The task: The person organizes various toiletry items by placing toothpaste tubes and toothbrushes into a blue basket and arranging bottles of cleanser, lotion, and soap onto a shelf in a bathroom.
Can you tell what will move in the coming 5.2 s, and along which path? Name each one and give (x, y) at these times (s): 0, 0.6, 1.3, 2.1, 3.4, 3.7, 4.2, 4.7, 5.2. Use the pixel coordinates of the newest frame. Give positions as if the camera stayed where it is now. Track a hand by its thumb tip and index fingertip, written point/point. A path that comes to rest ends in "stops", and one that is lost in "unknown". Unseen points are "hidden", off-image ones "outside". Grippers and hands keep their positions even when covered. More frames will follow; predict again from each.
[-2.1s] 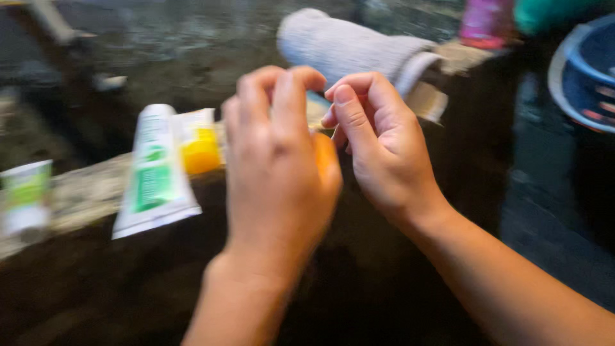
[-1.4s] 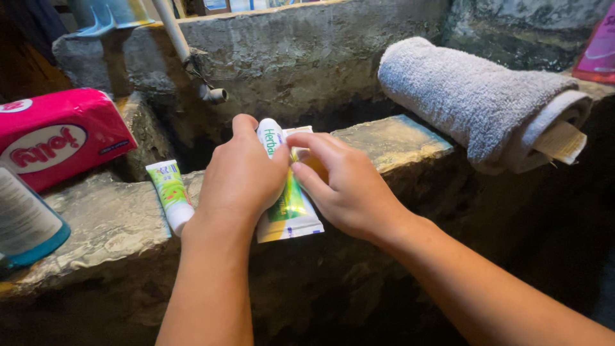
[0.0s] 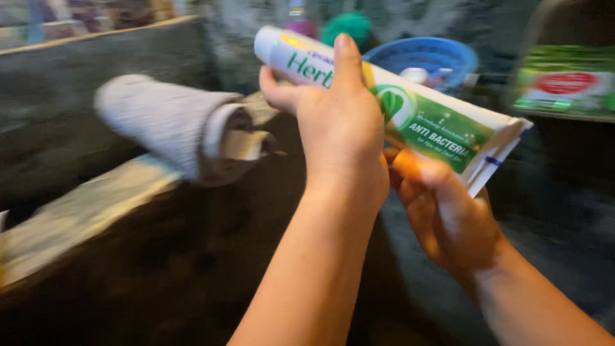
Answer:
white and green Herbal toothpaste tube: (389, 101) outside (419, 16) (413, 36) (381, 51) (382, 54) (382, 57) (378, 53) (377, 52)
left hand: (340, 39)/(273, 66) (469, 84)/(435, 80) (410, 38)/(406, 53) (379, 47)/(378, 47) (367, 57)/(372, 47) (367, 58)/(371, 50) (372, 55)/(371, 51) (377, 61)/(376, 46) (380, 62)/(379, 50)
right hand: (422, 161)/(397, 122) outside outside/(424, 1) (414, 26)/(424, 15) (386, 41)/(385, 43) (384, 48)/(386, 52) (388, 60)/(390, 64) (409, 103)/(397, 103) (410, 109)/(399, 104)

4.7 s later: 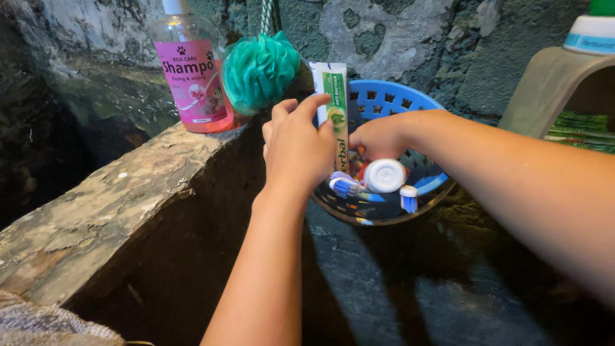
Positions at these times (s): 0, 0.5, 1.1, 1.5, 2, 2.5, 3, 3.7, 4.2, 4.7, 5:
white and green Herbal toothpaste tube: (335, 117) (332, 117) (335, 106) (377, 131) (377, 131) (377, 131) (377, 131) (377, 131) (377, 131) (377, 131) hidden
orange Kodomo toothpaste tube: (357, 167) (357, 165) (381, 118) (452, 117) hidden hidden hidden hidden hidden hidden outside
left hand: (330, 126)/(325, 97) (336, 128)/(330, 105) (334, 131)/(331, 118) (352, 102)/(325, 78) (366, 167)/(267, 120) unknown
right hand: (368, 166)/(349, 162) (372, 177)/(353, 167) (383, 97)/(391, 83) (430, 89)/(422, 101) (547, 180)/(506, 191) unknown

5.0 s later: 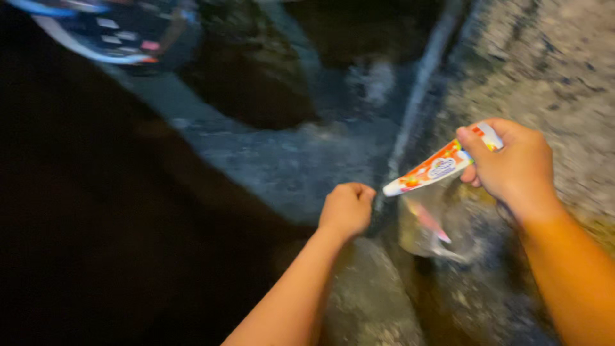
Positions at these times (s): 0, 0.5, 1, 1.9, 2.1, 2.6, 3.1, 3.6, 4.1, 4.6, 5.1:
orange Kodomo toothpaste tube: (442, 164) (463, 193) (446, 205) (444, 204) (437, 211) hidden hidden hidden hidden hidden hidden
clear plastic bag: (442, 226) (431, 212) (432, 202) (425, 211) (424, 205) (419, 193) hidden hidden hidden hidden hidden
left hand: (371, 191)/(370, 194) (440, 229)/(433, 220) (441, 234)/(438, 234) (433, 234)/(423, 235) (435, 231)/(427, 227) (427, 208)/(422, 200) (132, 159)/(110, 138) unknown
right hand: (461, 134)/(463, 138) (479, 178)/(479, 179) (467, 199)/(463, 196) (457, 200)/(456, 196) (441, 213)/(441, 203) (433, 177)/(444, 169) (98, 88)/(122, 104) unknown

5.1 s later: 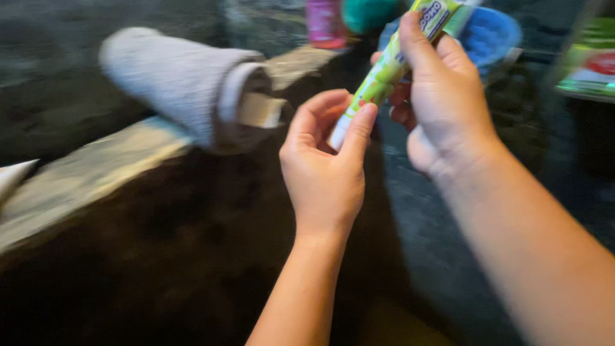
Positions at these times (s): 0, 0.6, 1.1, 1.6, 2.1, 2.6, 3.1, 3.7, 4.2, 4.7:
white and green Herbal toothpaste tube: (461, 17) (461, 17) (461, 17) (461, 17) (437, 26) (441, 46) (442, 34) (442, 40) stops
small green Kodomo toothpaste tube: (386, 69) outside (472, 20) (461, 22) (466, 21) (469, 24) (462, 34) (457, 31) stops
red Systema toothpaste tube: hidden (442, 61) (442, 61) (442, 61) (442, 61) (442, 61) (442, 61) (437, 63) (446, 44) outside
left hand: (370, 107)/(348, 93) (482, 53)/(466, 26) (454, 53)/(432, 38) (451, 53)/(433, 44) (447, 29)/(430, 19) (442, 69)/(424, 70) (448, 45)/(436, 48) (445, 53)/(425, 58) (442, 57)/(423, 64) (440, 58)/(424, 65)
right hand: (413, 19)/(399, 41) outside (486, 3)/outside (471, 16)/(488, 1) (482, 12)/outside (479, 31)/(488, 21) (471, 41)/(474, 31) (456, 80)/(427, 71) (442, 71)/(430, 65) outside

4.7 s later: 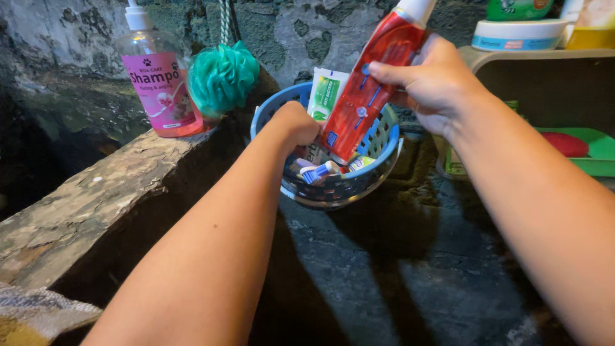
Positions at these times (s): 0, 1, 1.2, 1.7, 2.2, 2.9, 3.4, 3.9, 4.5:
white and green Herbal toothpaste tube: (321, 108) (348, 113) stops
red Systema toothpaste tube: (373, 82) outside outside outside outside outside outside outside outside
left hand: (325, 128)/(308, 136) (406, 61)/(373, 35) outside/(593, 91) outside outside outside outside outside outside
right hand: (373, 70)/(380, 42) outside/(600, 109) outside outside outside outside outside outside outside

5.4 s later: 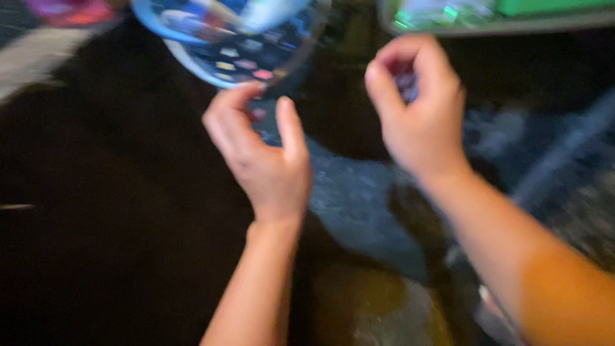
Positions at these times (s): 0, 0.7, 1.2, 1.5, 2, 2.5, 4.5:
white and green Herbal toothpaste tube: (269, 12) (269, 12) outside (229, 1) (225, 3) (221, 3) outside
small green Kodomo toothpaste tube: hidden (268, 43) (260, 43) (254, 43) outside outside outside
left hand: (285, 101)/(255, 84) outside (262, 26)/(244, 18) (241, 7)/(221, 7) (233, 8)/outside outside/(219, 17) outside
right hand: (372, 66)/(385, 67) (266, 25)/(280, 12) (256, 60)/(287, 26) (262, 63)/(282, 39) outside outside outside

